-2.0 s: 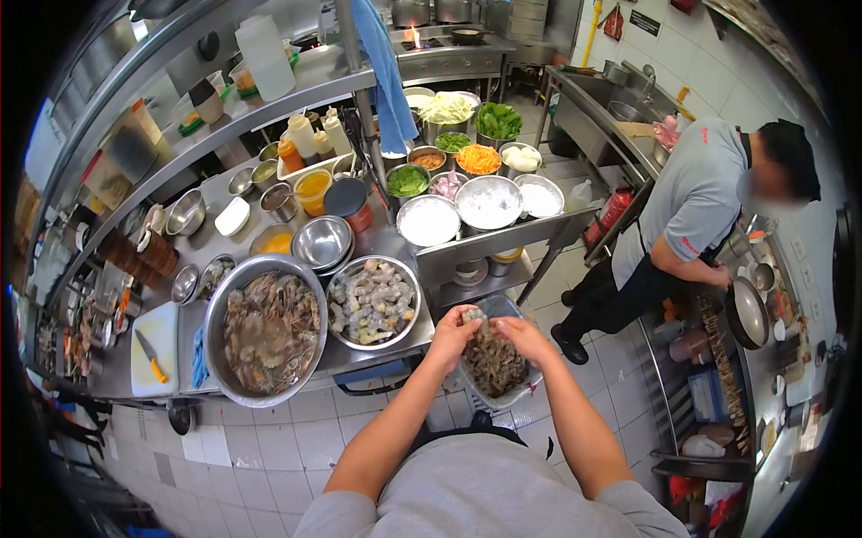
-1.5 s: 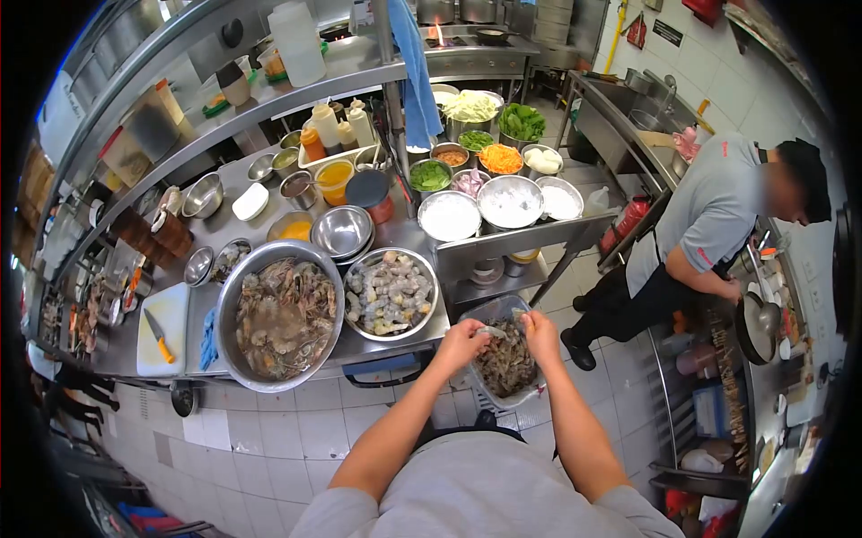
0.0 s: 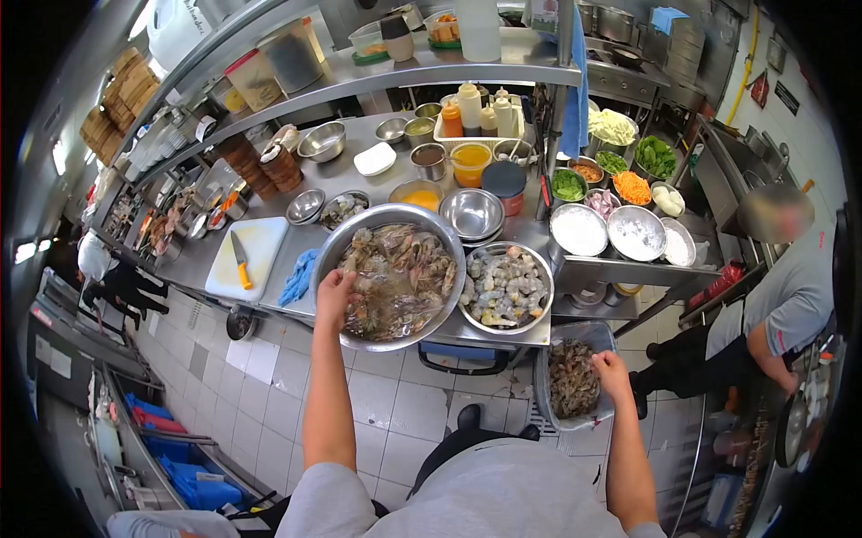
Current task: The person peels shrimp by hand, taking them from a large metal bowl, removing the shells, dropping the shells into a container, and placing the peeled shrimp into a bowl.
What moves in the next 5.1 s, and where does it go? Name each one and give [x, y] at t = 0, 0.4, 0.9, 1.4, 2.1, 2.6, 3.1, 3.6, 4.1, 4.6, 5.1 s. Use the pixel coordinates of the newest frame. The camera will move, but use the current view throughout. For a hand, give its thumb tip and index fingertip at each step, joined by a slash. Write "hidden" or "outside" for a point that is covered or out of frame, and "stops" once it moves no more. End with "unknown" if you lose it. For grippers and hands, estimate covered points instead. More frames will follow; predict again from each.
raw grey shrimp: [352, 280] [493, 294] [597, 332] [603, 345] [605, 349] [591, 343] [604, 354] [597, 357] [589, 350] stops
left hand: [352, 271]/[354, 270] [475, 273]/[470, 253] [585, 340]/[601, 310] [598, 351]/[605, 335] [601, 358]/[608, 344] [595, 355]/[600, 348] [604, 367]/[606, 361] [600, 366]/[610, 351] [595, 347]/[594, 338] [593, 345]/[590, 337] [588, 355]/[583, 343]
right hand: [594, 353]/[594, 361] [560, 339]/[565, 305] [602, 338]/[595, 341] [604, 345]/[604, 346] [607, 353]/[606, 349] [601, 344]/[599, 343] [613, 347]/[611, 347] [610, 346]/[606, 348] [625, 361]/[625, 350] [604, 353]/[601, 359] [605, 345]/[606, 348]

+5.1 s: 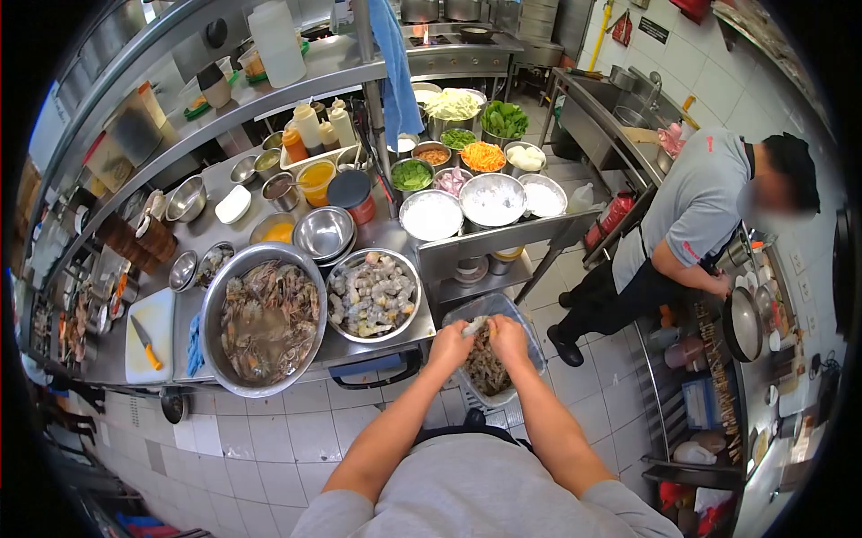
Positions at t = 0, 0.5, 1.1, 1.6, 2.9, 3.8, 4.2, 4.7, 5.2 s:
raw grey shrimp: [474, 327] [436, 337] hidden hidden hidden hidden hidden hidden hidden
raw grey shrimp: hidden hidden hidden [272, 322] [483, 323] [488, 325] [493, 325] [491, 334] [482, 333]
left hand: [475, 334]/[468, 323] [433, 340]/[437, 331] [319, 299]/[307, 280] [279, 332]/[274, 324] [476, 333]/[478, 312] [482, 331]/[486, 316] [488, 332]/[490, 314] [489, 342]/[497, 326] [479, 342]/[481, 335]
right hand: [491, 318]/[494, 320] [520, 342]/[516, 322] [500, 344]/[496, 337] [490, 340]/[489, 326] [494, 312]/[487, 311] [488, 328]/[492, 327] [492, 325]/[495, 325] [503, 318]/[507, 320] [505, 321]/[502, 304]

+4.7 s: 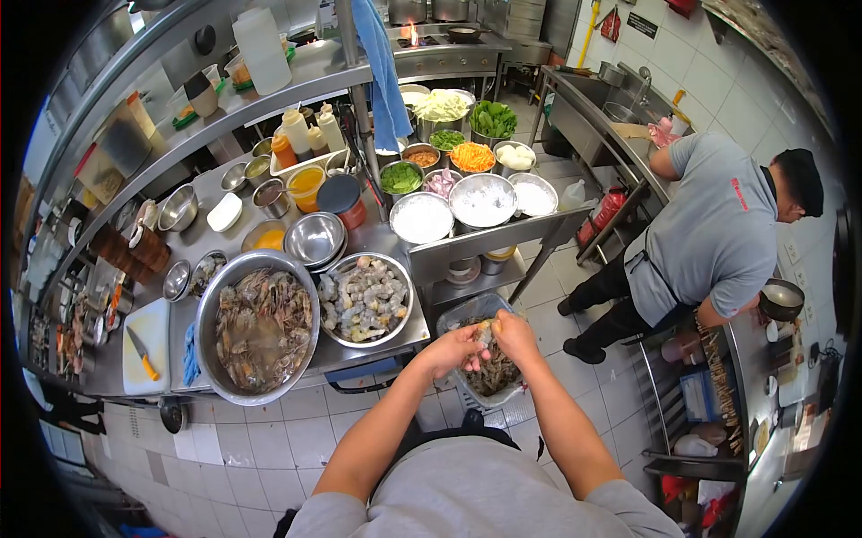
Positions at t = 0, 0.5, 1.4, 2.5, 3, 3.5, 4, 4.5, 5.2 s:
raw grey shrimp: [485, 335] [476, 334] [478, 331] [478, 328] [374, 298] hidden hidden hidden hidden
raw grey shrimp: hidden hidden hidden hidden hidden hidden hidden [250, 341] [438, 295]
left hand: [483, 343]/[490, 327] [473, 344]/[475, 337] [475, 341]/[475, 336] [472, 334]/[471, 338] [385, 301]/[376, 288] [270, 324]/[266, 317] [279, 361]/[274, 354] [248, 335]/[252, 329] [426, 304]/[433, 297]
right hand: [496, 318]/[500, 320] [498, 322]/[495, 305] [506, 321]/[505, 320] [494, 319]/[495, 320] [501, 352]/[504, 334] [511, 354]/[510, 343] [496, 349]/[494, 341] [487, 345]/[485, 337] [449, 306]/[449, 296]

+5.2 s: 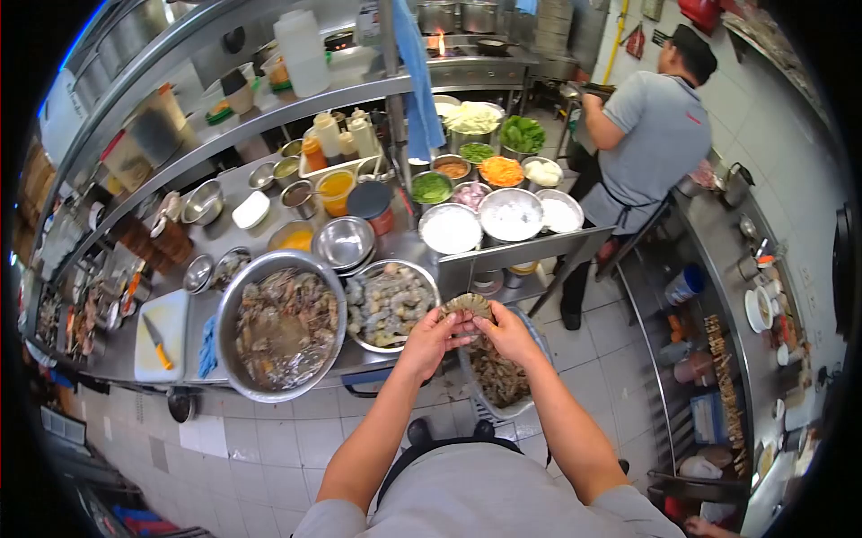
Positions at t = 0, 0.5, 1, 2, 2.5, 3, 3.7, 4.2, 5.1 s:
raw grey shrimp: [466, 305] [514, 325] [510, 333] [513, 338] [506, 334] [497, 347] [502, 344] [496, 338] [481, 348]
left hand: [454, 313]/[461, 306] [507, 336]/[513, 308] [507, 340]/[505, 322] [512, 346]/[514, 323] [506, 339]/[507, 315] [494, 341]/[496, 345] [502, 335]/[499, 327] [497, 333]/[500, 331] [471, 329]/[474, 329]
right hand: [476, 317]/[476, 307] [511, 333]/[513, 336] [508, 337]/[513, 338] [523, 325]/[526, 326] [517, 331]/[510, 320] [502, 348]/[497, 336] [510, 334]/[508, 332] [503, 339]/[503, 334] [508, 346]/[507, 335]

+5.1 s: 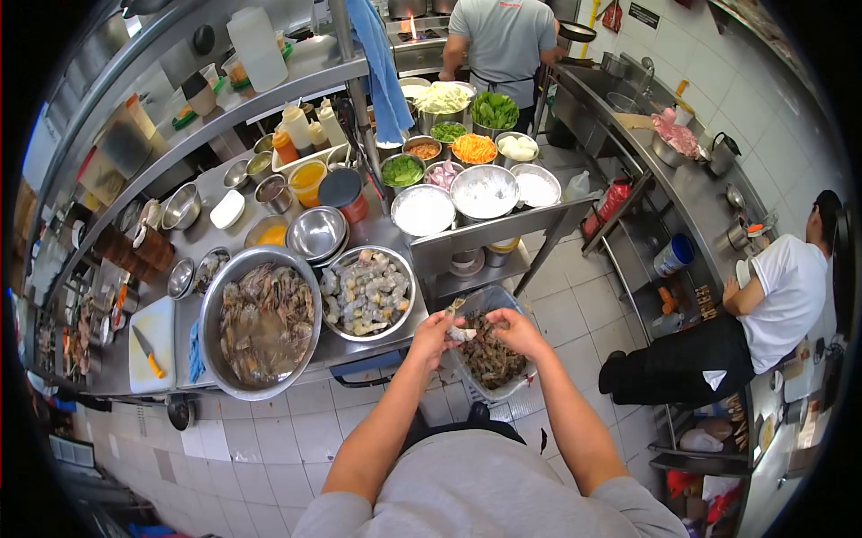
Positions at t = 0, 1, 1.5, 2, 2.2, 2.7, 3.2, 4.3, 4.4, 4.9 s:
raw grey shrimp: [461, 331] [453, 341] [258, 311] hidden hidden hidden hidden hidden hidden hidden
raw grey shrimp: hidden hidden hidden hidden hidden [244, 319] [363, 298] [480, 320] stops
left hand: [449, 312]/[453, 312] [452, 346]/[450, 337] [241, 299]/[242, 293] [219, 315]/[216, 309] [236, 321]/[234, 311] [251, 325]/[243, 315] [338, 289]/[337, 273] [471, 323]/[478, 304] [472, 326]/[475, 310] [480, 326]/[484, 309]
right hand: [488, 327]/[487, 316] [462, 338]/[457, 342] [493, 330]/[494, 324] [494, 343]/[492, 336] [494, 345]/[491, 340] [488, 347]/[486, 342] [411, 331]/[400, 305] [476, 324]/[482, 331] [477, 324]/[481, 328] [480, 321]/[487, 320]

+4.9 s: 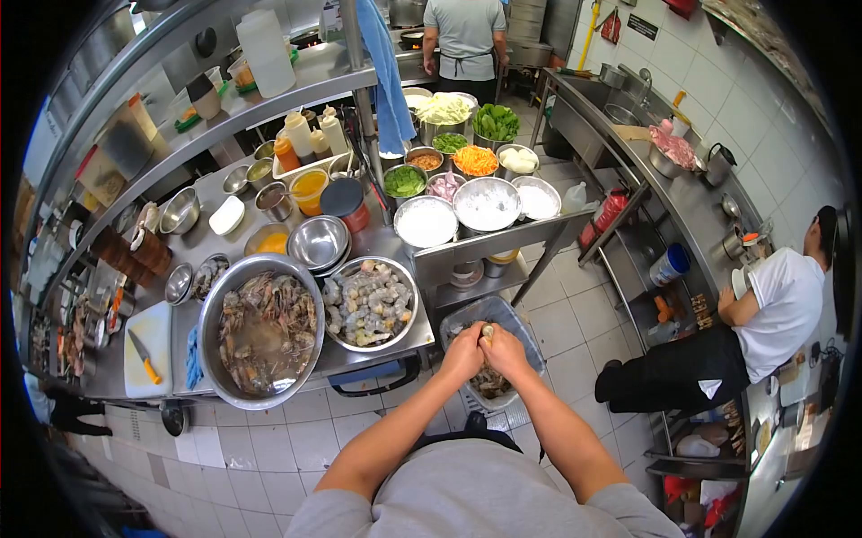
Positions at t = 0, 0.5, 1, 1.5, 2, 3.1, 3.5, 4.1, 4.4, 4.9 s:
raw grey shrimp: [486, 331] [487, 335] [467, 324] [479, 323] [463, 336] [465, 337] [463, 326] [465, 333] [459, 337] [453, 344]
left hand: [482, 337]/[486, 320] [485, 346]/[492, 333] [471, 334]/[467, 312] [474, 325]/[473, 296] [465, 334]/[468, 337] [466, 325]/[465, 325] [467, 325]/[457, 312] [467, 331]/[470, 326] [458, 335]/[462, 334] [452, 330]/[452, 326]
right hand: [482, 332]/[489, 331] [495, 326]/[498, 326] [507, 318]/[509, 315] [486, 324]/[481, 308] [474, 339]/[470, 328] [477, 336]/[476, 328] [473, 336]/[472, 331] [471, 338]/[472, 335] [467, 351]/[468, 346] [492, 341]/[491, 321]

